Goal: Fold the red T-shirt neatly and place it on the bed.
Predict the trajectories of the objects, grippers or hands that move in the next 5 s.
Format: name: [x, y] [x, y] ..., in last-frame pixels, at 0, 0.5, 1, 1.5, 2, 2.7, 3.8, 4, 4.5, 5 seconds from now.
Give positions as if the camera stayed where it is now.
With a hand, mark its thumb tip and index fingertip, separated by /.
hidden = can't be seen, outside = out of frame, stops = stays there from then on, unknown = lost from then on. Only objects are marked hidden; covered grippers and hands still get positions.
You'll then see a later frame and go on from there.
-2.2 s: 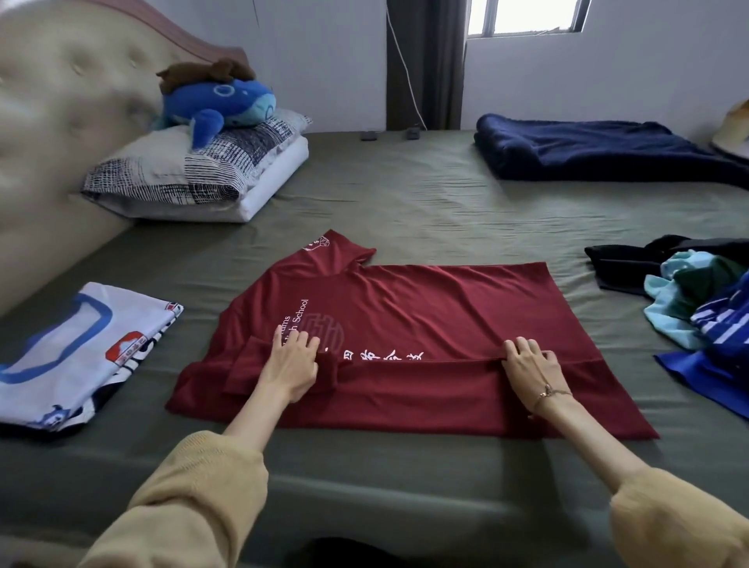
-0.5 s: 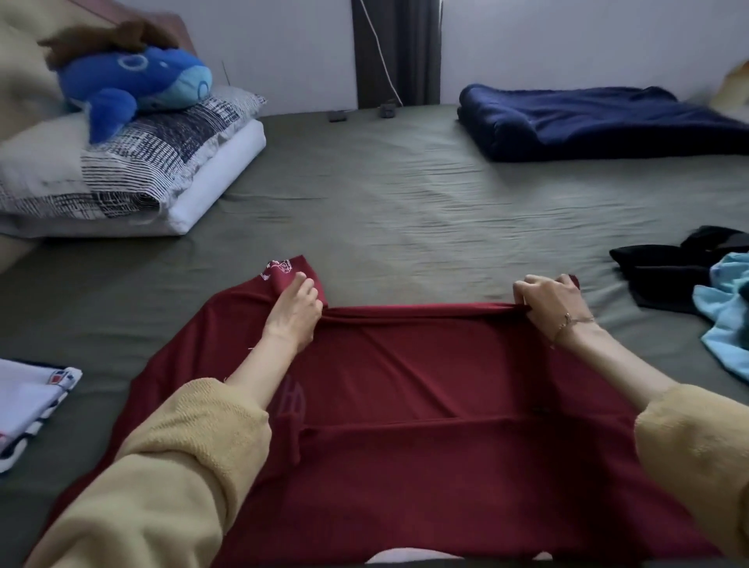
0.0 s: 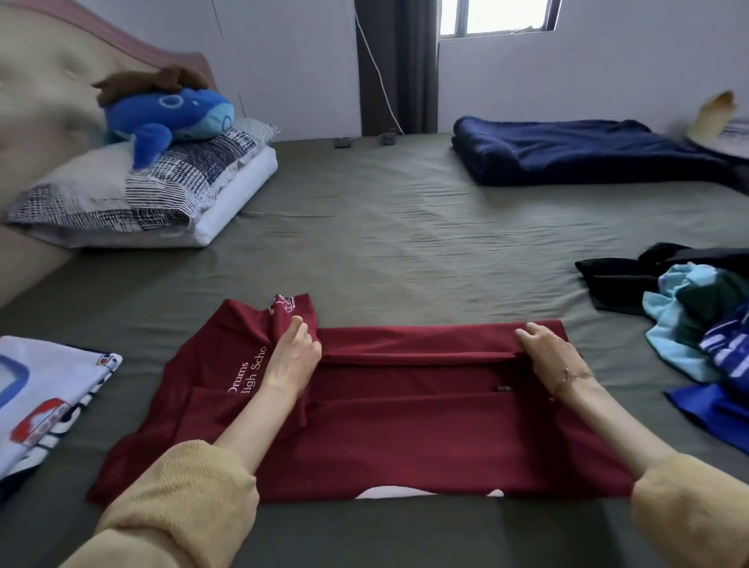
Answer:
red T-shirt: [386, 404] [396, 409] [394, 411] [393, 412] [374, 413] [338, 417] [342, 420] [340, 418] [347, 418] [361, 413]
left hand: [305, 348]/[309, 338] [317, 367]/[304, 366] [379, 374]/[374, 342] [352, 370]/[353, 350] [220, 376]/[233, 375] [187, 345]/[212, 372] [185, 348]/[192, 369] [189, 357]/[187, 365] [198, 358]/[191, 372] [268, 358]/[252, 336]
right hand: [542, 347]/[518, 335] [562, 367]/[537, 359] [470, 375]/[468, 346] [457, 368]/[462, 343] [300, 353]/[319, 347] [223, 416]/[218, 403] [216, 413]/[207, 419] [215, 398]/[209, 406] [249, 349]/[265, 337] [347, 349]/[357, 332]

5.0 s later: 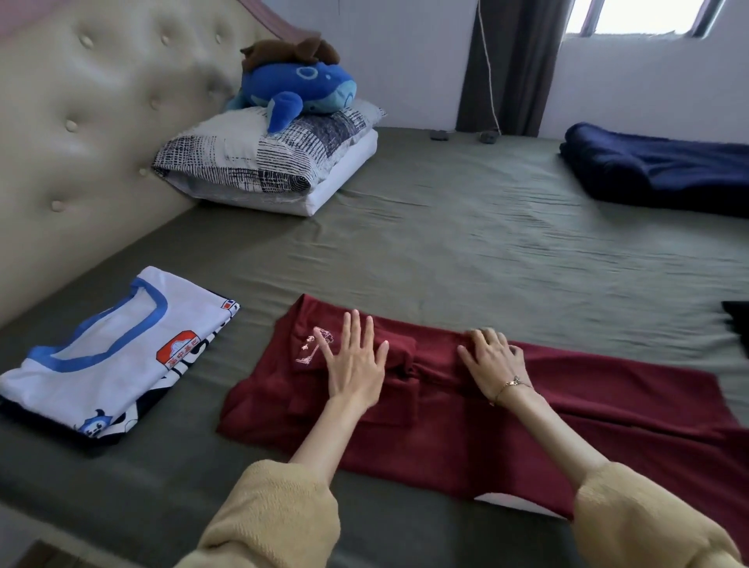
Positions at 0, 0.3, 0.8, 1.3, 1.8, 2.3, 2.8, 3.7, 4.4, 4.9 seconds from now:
red T-shirt: [468, 412] [493, 417] [482, 416] [436, 406] [387, 397] [378, 393] [376, 393] [542, 451] [537, 446] [487, 439]
left hand: [386, 335]/[367, 311] [485, 377]/[466, 334] [589, 415]/[576, 374] [501, 375]/[506, 377] [339, 311]/[354, 331] [297, 339]/[285, 341] [307, 340]/[277, 337] [452, 385]/[420, 374] [574, 442]/[565, 414] [458, 362]/[483, 392]
right hand: [459, 344]/[468, 328] [559, 387]/[575, 357] [724, 435]/outside [575, 362]/[586, 354] [330, 323]/[358, 313] [332, 340]/[329, 324] [462, 365]/[500, 370] [667, 426]/[673, 439] [644, 427]/[637, 427] [468, 397]/[470, 379]

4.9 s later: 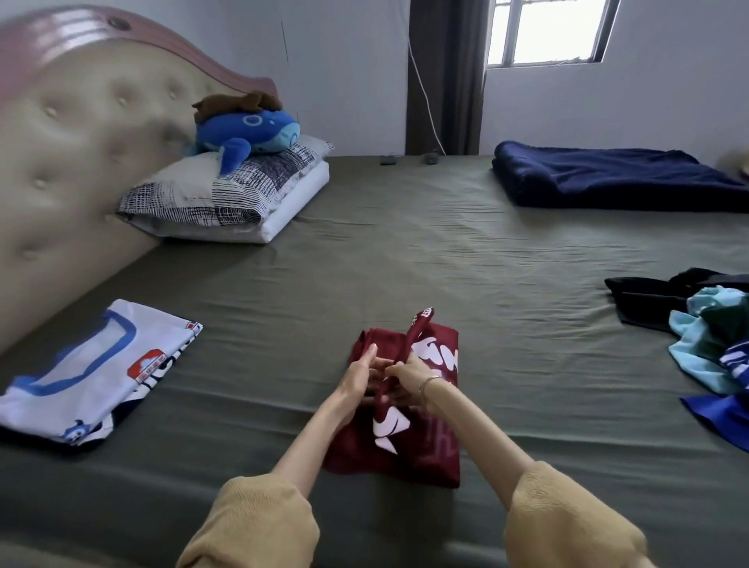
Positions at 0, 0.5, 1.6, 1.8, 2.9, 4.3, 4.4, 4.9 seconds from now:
red T-shirt: [404, 404] [388, 400] [423, 298] [441, 389] [386, 438] [88, 357] stops
left hand: [377, 346]/[396, 366] [361, 375]/[354, 384] [394, 309]/[406, 297] [401, 415]/[410, 394] [356, 445]/[362, 427] [15, 381]/outside [0, 382]/outside [77, 358]/[53, 351]
right hand: [386, 372]/[392, 360] [408, 361]/[405, 353] [451, 322]/[447, 292] [487, 413]/[467, 411] [422, 387]/[418, 403] [152, 338]/[159, 331] [148, 337]/[162, 326] [146, 334]/[161, 317]

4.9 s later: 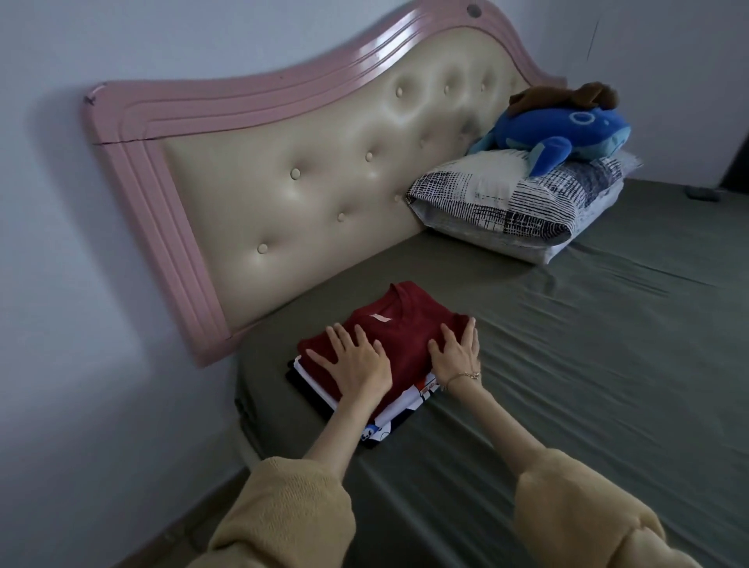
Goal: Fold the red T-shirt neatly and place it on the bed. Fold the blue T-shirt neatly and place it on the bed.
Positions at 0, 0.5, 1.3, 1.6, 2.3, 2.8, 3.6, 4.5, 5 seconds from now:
red T-shirt: [392, 340] [365, 332] stops
left hand: [372, 337]/[352, 319] [578, 404]/[565, 383] unknown
right hand: [432, 337]/[443, 320] [626, 420]/[626, 396] unknown

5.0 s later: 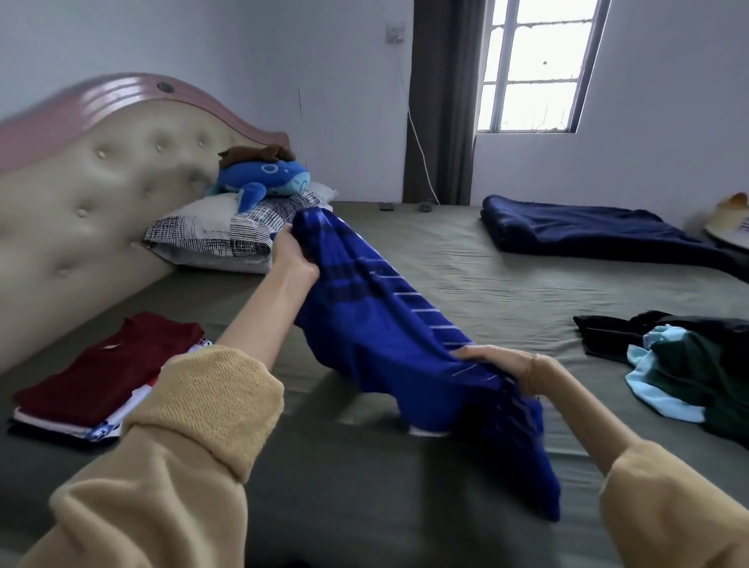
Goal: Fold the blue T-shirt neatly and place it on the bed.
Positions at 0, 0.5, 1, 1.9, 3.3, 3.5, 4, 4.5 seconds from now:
blue T-shirt with white stripes: [415, 351] [393, 332] [394, 352] [385, 343] [377, 216] [389, 230] [403, 193] [417, 199]
left hand: [298, 227]/[320, 216] [328, 269]/[330, 255] [365, 400]/[361, 367] [260, 307]/[267, 302] [264, 175]/[264, 183] [287, 194]/[282, 197] [318, 150]/[316, 158] [335, 193]/[333, 200]
right hand: [439, 357]/[441, 376] [462, 313]/[480, 282] [435, 407]/[442, 379] [493, 333]/[483, 326] [506, 183]/[506, 191] [509, 184]/[507, 193] [510, 138]/[510, 149] [537, 189]/[530, 199]

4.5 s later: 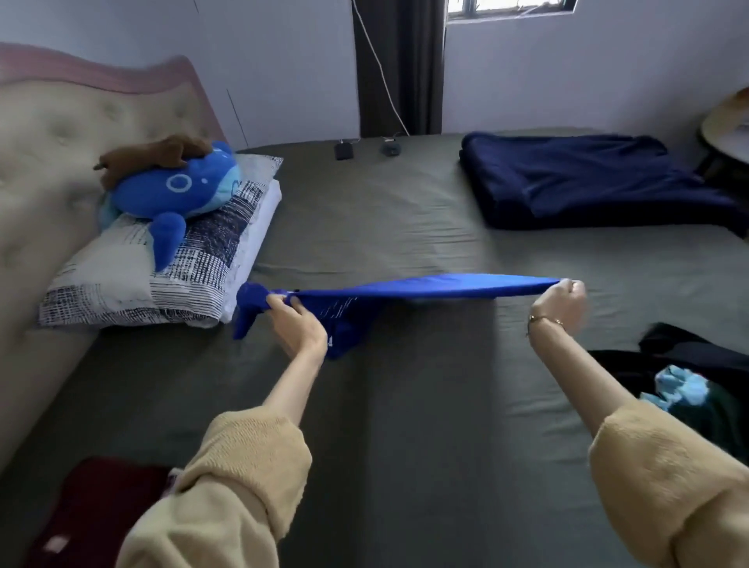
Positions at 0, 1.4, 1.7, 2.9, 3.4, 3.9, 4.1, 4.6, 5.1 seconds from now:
blue T-shirt with white stripes: [404, 290] [428, 460] [425, 460] [393, 482] [403, 479] [402, 444] [386, 438] [387, 430] [376, 417]
left hand: [288, 298]/[287, 302] [275, 532]/[256, 517] [284, 491]/[267, 496] outside outside [243, 453]/[232, 445] [224, 438]/[213, 440] [305, 357]/[298, 350] [283, 330]/[286, 325]
right hand: [572, 286]/[558, 286] [458, 560]/[447, 557] outside/[326, 561] outside outside [321, 433]/[318, 425] [318, 399]/[319, 389] [338, 335]/[357, 336] [343, 328]/[340, 313]

